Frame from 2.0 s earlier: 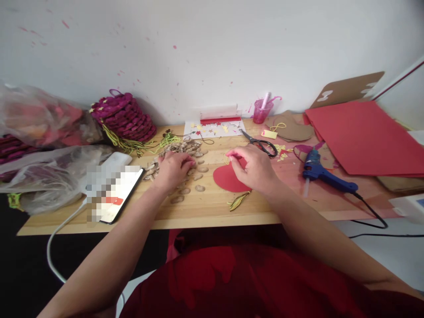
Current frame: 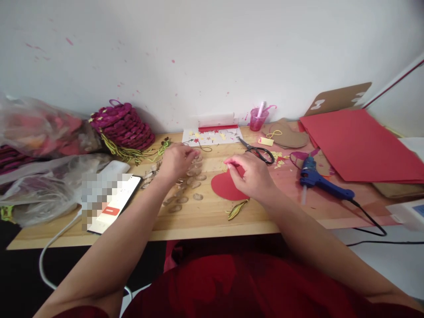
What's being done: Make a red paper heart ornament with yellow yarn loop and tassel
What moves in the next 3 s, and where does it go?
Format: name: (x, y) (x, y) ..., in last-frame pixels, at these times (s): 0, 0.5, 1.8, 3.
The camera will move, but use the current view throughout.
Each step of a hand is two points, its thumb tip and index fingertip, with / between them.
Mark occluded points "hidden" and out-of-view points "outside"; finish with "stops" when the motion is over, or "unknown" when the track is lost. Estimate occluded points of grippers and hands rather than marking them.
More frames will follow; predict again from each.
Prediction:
peanut shell piece: (198, 155) (170, 150) (209, 168) (207, 168)
left hand: (196, 152)/(195, 157) (174, 151)/(173, 153) (201, 167)/(208, 169) (176, 177)/(181, 176)

